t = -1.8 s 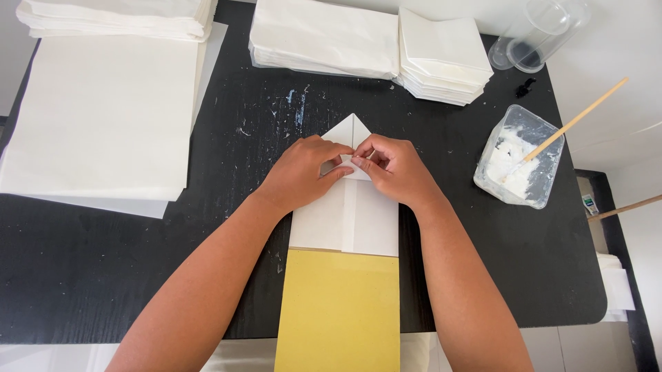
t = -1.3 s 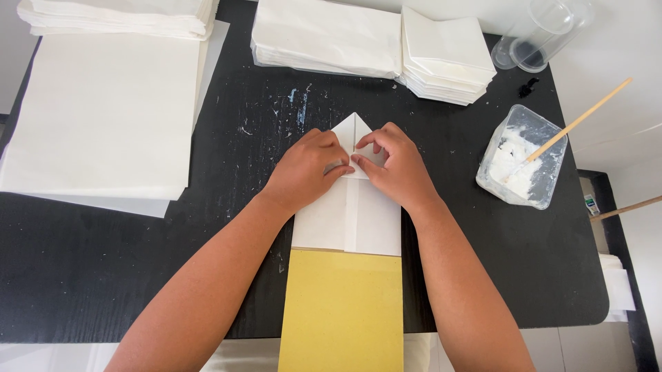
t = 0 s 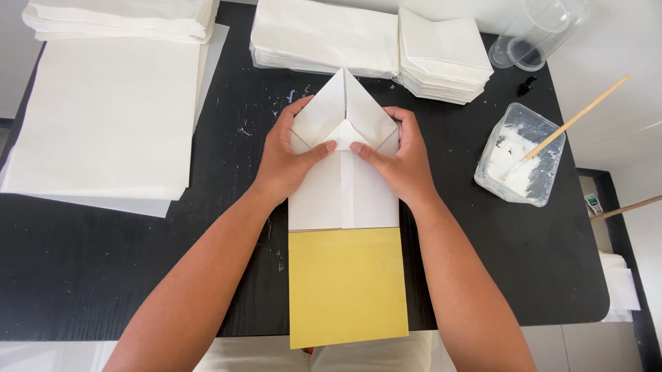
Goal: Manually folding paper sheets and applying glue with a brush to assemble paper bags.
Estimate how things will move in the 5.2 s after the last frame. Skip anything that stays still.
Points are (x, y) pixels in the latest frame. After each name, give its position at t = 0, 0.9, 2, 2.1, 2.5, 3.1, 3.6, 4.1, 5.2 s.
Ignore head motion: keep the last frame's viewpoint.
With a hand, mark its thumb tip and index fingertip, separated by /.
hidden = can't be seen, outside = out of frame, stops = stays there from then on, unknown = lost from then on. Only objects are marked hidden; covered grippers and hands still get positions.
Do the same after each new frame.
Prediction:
white paper bag with yellow card insert: (344, 213) (343, 214) (354, 229) (355, 232) (353, 249) (349, 257) (350, 261) (353, 256) (366, 239)
left hand: (335, 145)/(312, 101) (332, 141)/(314, 119) (334, 160)/(326, 145) (328, 152)/(326, 141) (316, 143)/(318, 140) (326, 152)/(322, 150) (338, 150)/(332, 148) (336, 138)/(338, 136) (345, 140)/(344, 113)
right hand: (349, 145)/(383, 112) (355, 141)/(386, 122) (350, 142)/(375, 139) (350, 144)/(375, 141) (337, 164)/(358, 155) (325, 174)/(345, 164) (323, 183)/(341, 170) (331, 169)/(348, 159) (352, 148)/(371, 140)

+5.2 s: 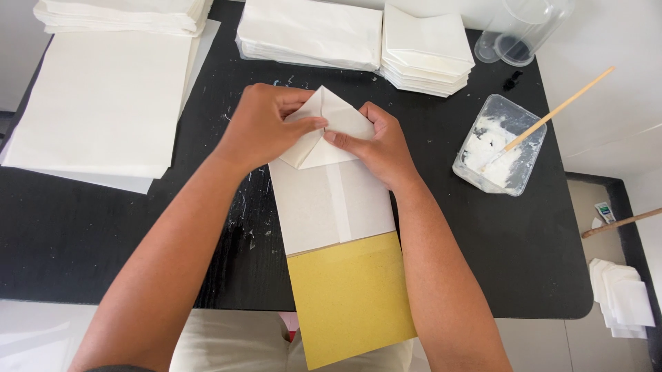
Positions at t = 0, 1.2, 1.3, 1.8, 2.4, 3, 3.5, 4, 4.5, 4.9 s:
white paper bag with yellow card insert: (338, 225) (344, 216) (344, 212) (343, 208) (344, 212) (341, 215) (343, 217) (341, 222) stops
left hand: (316, 125)/(317, 99) (349, 124)/(360, 113) (354, 128)/(361, 114) (346, 114)/(329, 81) (342, 128)/(329, 96) (342, 126)/(331, 113) (342, 131)/(330, 111) (320, 115)/(318, 122) (341, 139)/(329, 123) (343, 142)/(331, 128)
right hand: (327, 136)/(348, 130) (350, 120)/(372, 118) (355, 117)/(375, 116) (365, 122)/(380, 116) (348, 124)/(372, 121) (343, 124)/(370, 123) (379, 108)/(377, 126) (344, 128)/(365, 128) (351, 124)/(370, 130) (355, 122)/(372, 134)

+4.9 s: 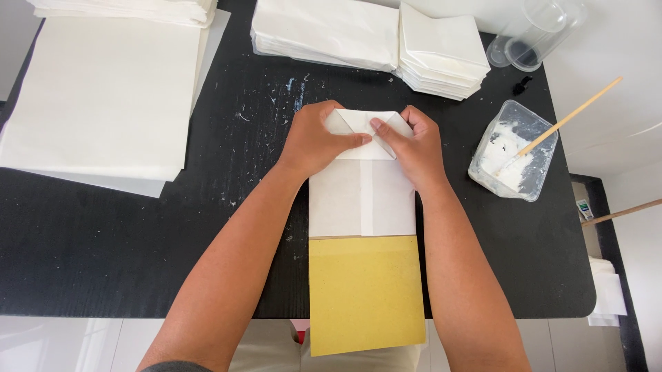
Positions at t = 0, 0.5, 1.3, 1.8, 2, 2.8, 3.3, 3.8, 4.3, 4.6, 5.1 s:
white paper bag with yellow card insert: (363, 226) (362, 228) (364, 223) (362, 225) (359, 221) (359, 225) (353, 219) (351, 223) (349, 223) stops
left hand: (365, 141)/(352, 126) (342, 114)/(347, 121) (371, 140)/(350, 90) (345, 162)/(345, 147) (342, 163)/(343, 137) (342, 170)/(345, 142) (336, 162)/(344, 144) (347, 170)/(348, 146) (344, 167)/(349, 139) (348, 167)/(349, 138) (353, 170)/(351, 142)
right hand: (375, 120)/(391, 133) (373, 121)/(392, 134) (401, 110)/(395, 134) (385, 116)/(389, 131) (384, 118)/(387, 126) unknown

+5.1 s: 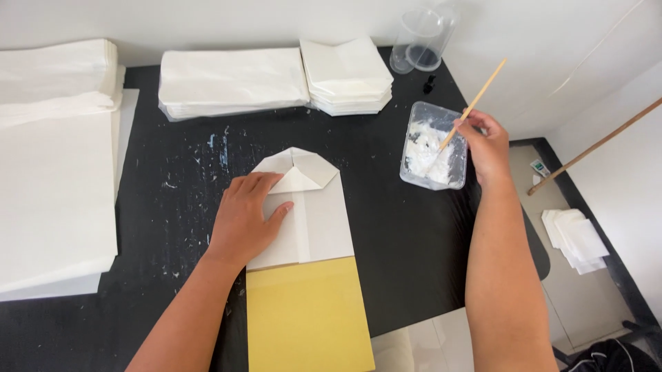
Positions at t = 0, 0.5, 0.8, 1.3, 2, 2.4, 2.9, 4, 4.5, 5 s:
wooden-handled glue brush: (467, 114) (515, 90) (520, 88) (529, 96) (538, 94) (515, 89) (537, 92) (525, 105) (545, 107) (533, 107)
left hand: (289, 204)/(281, 178) (287, 205)/(280, 177) (288, 205)/(281, 177) (286, 206)/(279, 179) (286, 205)/(280, 179) (286, 205)/(280, 179) (285, 206)/(279, 179) (290, 205)/(273, 172) (290, 207)/(274, 167) (290, 215)/(276, 166)
right hand: (455, 120)/(467, 113) (482, 114)/(488, 104) (483, 115)/(485, 109) (487, 123)/(492, 111) (489, 120)/(497, 105) (483, 122)/(489, 104) (494, 119)/(502, 101) (484, 130)/(493, 111) (502, 119)/(515, 106) (494, 113)/(504, 101)

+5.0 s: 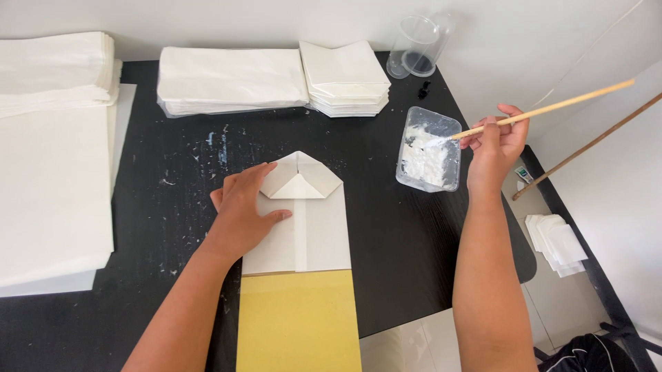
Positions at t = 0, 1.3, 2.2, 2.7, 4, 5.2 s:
wooden-handled glue brush: (530, 115) (409, 138) (375, 160) (374, 161) (376, 172) (379, 178)
left hand: (291, 215)/(277, 165) (305, 208)/(308, 198) (329, 257)/(308, 225) (333, 263)/(309, 231) (334, 266)/(311, 234) (336, 273)/(315, 236)
right hand: (491, 119)/(500, 108) (378, 144)/(387, 132) (332, 185)/(334, 173) (330, 186)/(333, 176) (332, 196)/(333, 187) (339, 196)/(349, 194)

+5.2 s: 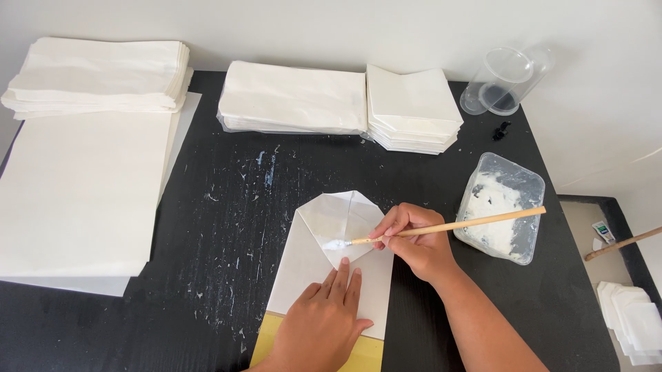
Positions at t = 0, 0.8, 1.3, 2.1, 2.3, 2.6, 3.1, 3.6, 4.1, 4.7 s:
white paper bag with yellow card insert: (327, 314) (326, 312) (326, 313) (326, 314) (327, 313) (326, 315) (331, 318) (333, 318) (334, 324) (338, 338)
wooden-handled glue brush: (434, 228) (438, 223) (438, 212) (427, 211) (429, 209) (448, 200) (455, 192) (459, 192) (476, 202) (476, 297)
left hand: (371, 321)/(353, 275) (378, 333)/(362, 280) (382, 341)/(366, 285) (382, 341)/(365, 285) (383, 342)/(366, 285) (383, 337)/(364, 286) (336, 279)/(323, 202) (330, 255)/(334, 213) (324, 259)/(322, 217) (341, 287)/(349, 262)
right hand: (386, 240)/(397, 241) (388, 239)/(399, 238) (389, 220)/(396, 216) (385, 227)/(390, 223) (389, 224)/(394, 220) (409, 208)/(415, 205) (424, 190)/(428, 180) (426, 186)/(431, 178) (436, 196)/(440, 188) (426, 282)/(442, 271)

